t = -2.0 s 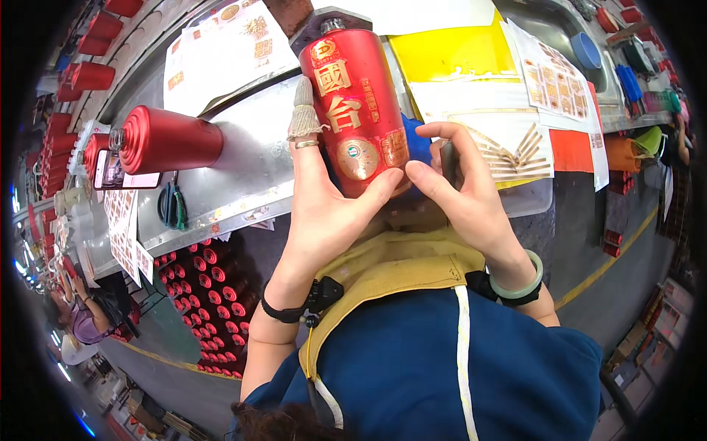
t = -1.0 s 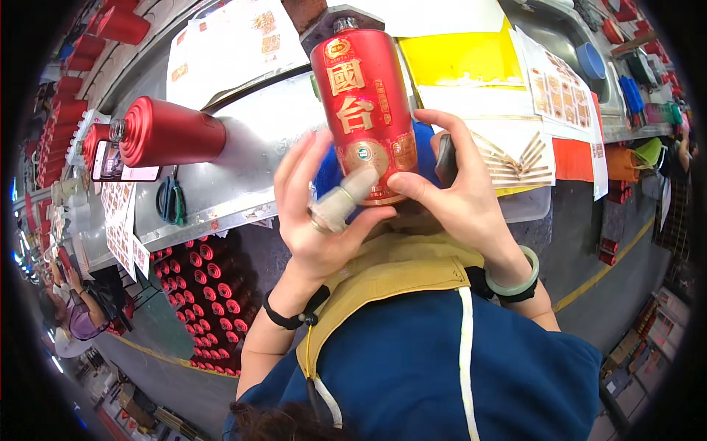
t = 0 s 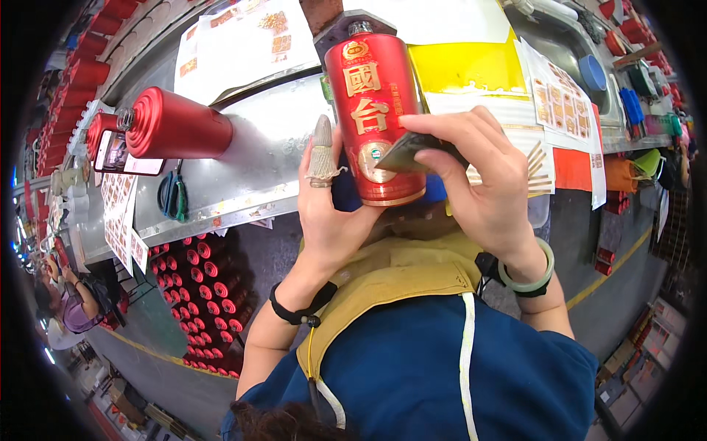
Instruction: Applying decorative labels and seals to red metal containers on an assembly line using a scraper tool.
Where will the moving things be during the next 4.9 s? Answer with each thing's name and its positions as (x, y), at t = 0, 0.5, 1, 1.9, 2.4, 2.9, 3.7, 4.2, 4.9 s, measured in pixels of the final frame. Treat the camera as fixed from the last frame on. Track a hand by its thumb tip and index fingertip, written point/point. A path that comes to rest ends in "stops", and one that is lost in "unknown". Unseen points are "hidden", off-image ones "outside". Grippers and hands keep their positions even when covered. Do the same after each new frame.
dark flat scraper: (411, 152) (471, 82) (406, 156) (464, 141) (441, 152) (468, 146) (446, 146) (445, 148) (453, 146)
gold patterned label band: hidden (350, 158) (356, 163) (368, 160) (363, 161) (362, 161) (379, 159) (381, 159) (392, 161)
left hand: (390, 189)/(336, 128) (401, 195)/(371, 126) (393, 189)/(339, 121) (401, 178)/(332, 108) (387, 196)/(335, 116) (375, 203)/(387, 183) (348, 159)/(334, 103) (358, 165)/(332, 101) (382, 178)/(360, 117)
right hand: (435, 145)/(426, 109) (477, 85)/(471, 59) (439, 146)/(420, 125) (468, 123)/(460, 96) (450, 146)/(449, 112) (475, 136)/(471, 107) (394, 160)/(415, 110) (396, 160)/(414, 111) (413, 156)/(410, 113)

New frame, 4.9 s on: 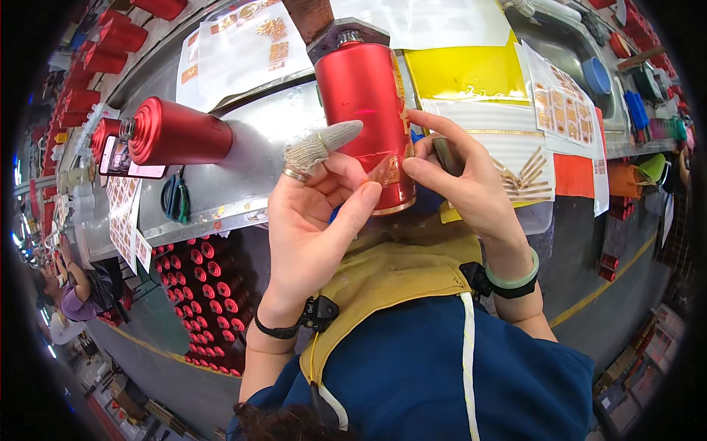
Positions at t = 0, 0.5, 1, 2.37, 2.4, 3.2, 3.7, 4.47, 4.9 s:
gold patterned label band: (383, 171) (367, 171) stops
left hand: (371, 188)/(350, 128) (334, 170)/(321, 130) (345, 173)/(327, 140) (352, 172)/(324, 124) (352, 172)/(324, 124) (338, 167)/(317, 126) (336, 163)/(318, 125) (342, 170)/(318, 120) (400, 216)/(370, 152)

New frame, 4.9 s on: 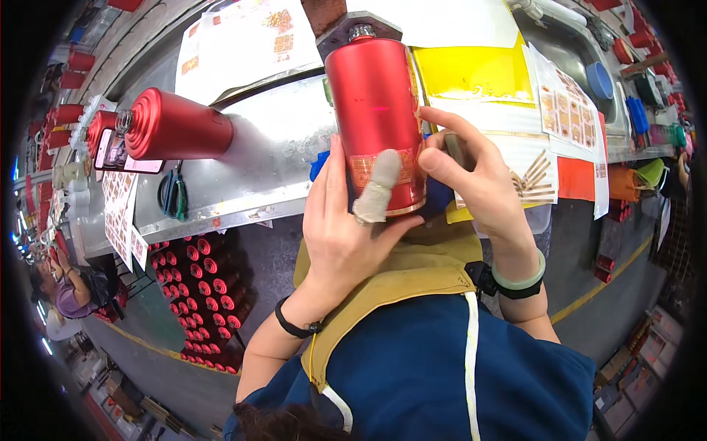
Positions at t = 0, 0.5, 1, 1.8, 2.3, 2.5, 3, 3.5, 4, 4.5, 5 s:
dark flat scraper: (455, 149) (442, 146) (424, 129) (378, 211) (380, 112) (404, 108) (473, 103) (473, 113) (483, 125) stops
gold patterned label band: (380, 169) (381, 168) (392, 166) (398, 164) (394, 165) (370, 168) (362, 169) (367, 173) hidden hidden hidden
left hand: (406, 216)/(380, 150) (383, 198)/(349, 147) (378, 199)/(343, 148) (381, 193)/(349, 146) (390, 200)/(338, 152) (392, 202)/(341, 148) (386, 209)/(331, 135) (393, 212)/(380, 176) (394, 195)/(418, 185) (393, 198)/(411, 188) (388, 188)/(370, 147)
right hand: (414, 156)/(419, 117) (451, 153)/(451, 124) (443, 144)/(432, 124) (413, 216)/(392, 202) (402, 138)/(388, 119) (395, 191)/(372, 199) (455, 126)/(463, 87) (474, 105)/(488, 80) (488, 113)/(498, 87) (495, 118)/(504, 91) (491, 117)/(497, 90)

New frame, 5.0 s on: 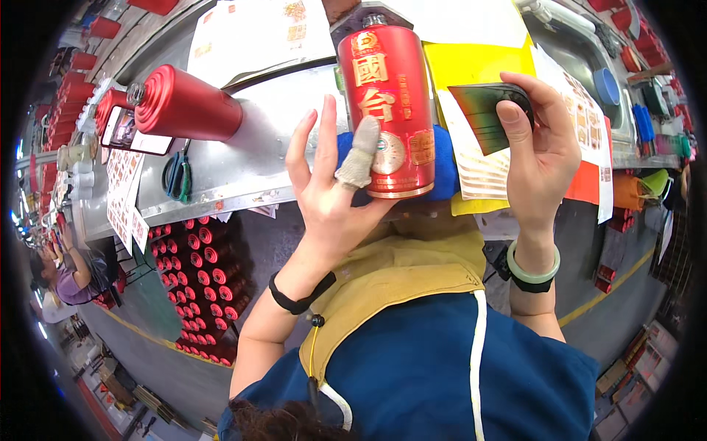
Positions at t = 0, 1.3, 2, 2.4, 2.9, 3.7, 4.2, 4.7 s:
dark flat scraper: (489, 114) (408, 96) (367, 193) (372, 184) (377, 156) (406, 141) (409, 125) (495, 116)
left hand: (393, 176)/(378, 132) (401, 188)/(337, 117) (404, 184)/(335, 109) (389, 186)/(339, 117) (393, 183)/(337, 107) (379, 182)/(340, 118) (383, 187)/(351, 126) (384, 183)/(400, 139)
right hand: (497, 103)/(503, 78) (437, 124)/(416, 114) (415, 177)/(393, 170) (419, 167)/(400, 157) (423, 155)/(405, 149) (426, 157)/(413, 143) (439, 148)/(428, 135) (490, 120)/(503, 97)

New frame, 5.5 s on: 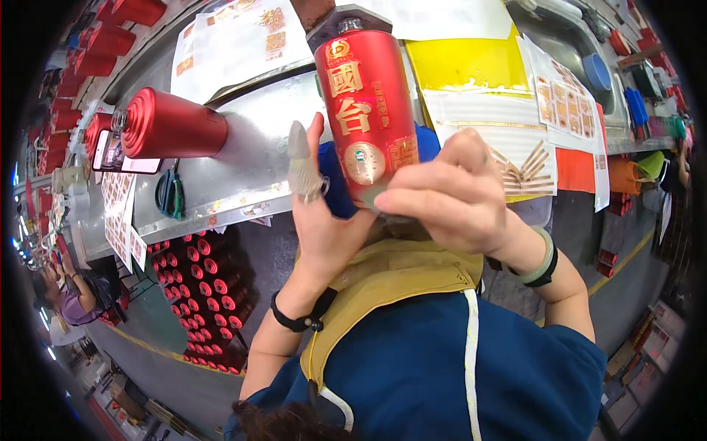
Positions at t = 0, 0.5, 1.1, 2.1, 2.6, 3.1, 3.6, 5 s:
dark flat scraper: (376, 201) (408, 108) (400, 114) (352, 77) (348, 50) (343, 23) (403, 235) (379, 141)
gold patterned label band: hidden (369, 159) (393, 155) (345, 167) (346, 165) (347, 162) hidden hidden
left hand: (383, 189)/(325, 125) (386, 188)/(331, 124) (385, 186)/(335, 126) (368, 195)/(325, 136) (369, 194)/(341, 144) (370, 193)/(325, 129) (360, 194)/(358, 166) (368, 188)/(318, 130)
right hand: (412, 181)/(398, 170) (422, 121)/(408, 107) (414, 137)/(396, 124) (384, 95)/(371, 81) (388, 154)/(368, 147) (363, 35)/(355, 16) (414, 242)/(418, 224) (417, 158)/(390, 153)

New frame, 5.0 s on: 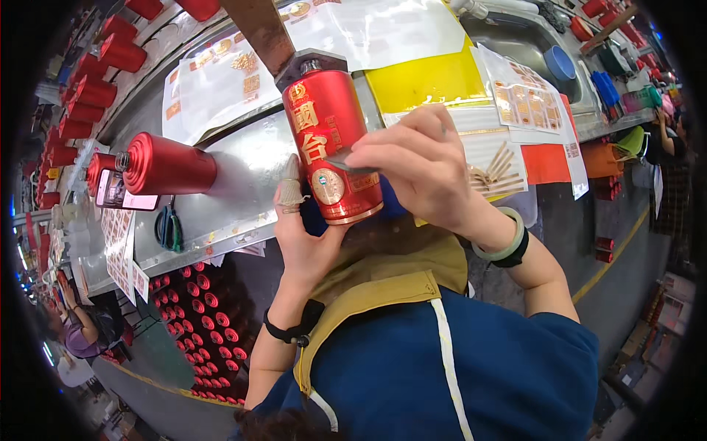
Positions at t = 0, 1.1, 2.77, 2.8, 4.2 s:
red bottle with gold lettering: (333, 144) (324, 141) (340, 149) (347, 145) (339, 144)
left hand: (347, 208)/(298, 158) (349, 200)/(302, 148) (368, 213)/(306, 152) (366, 212)/(309, 154) (347, 138)/(314, 104)
right hand: (380, 174)/(354, 172) (382, 225)/(358, 219) (490, 52)/(498, 47) (495, 52)/(502, 48) (336, 98)/(355, 91)

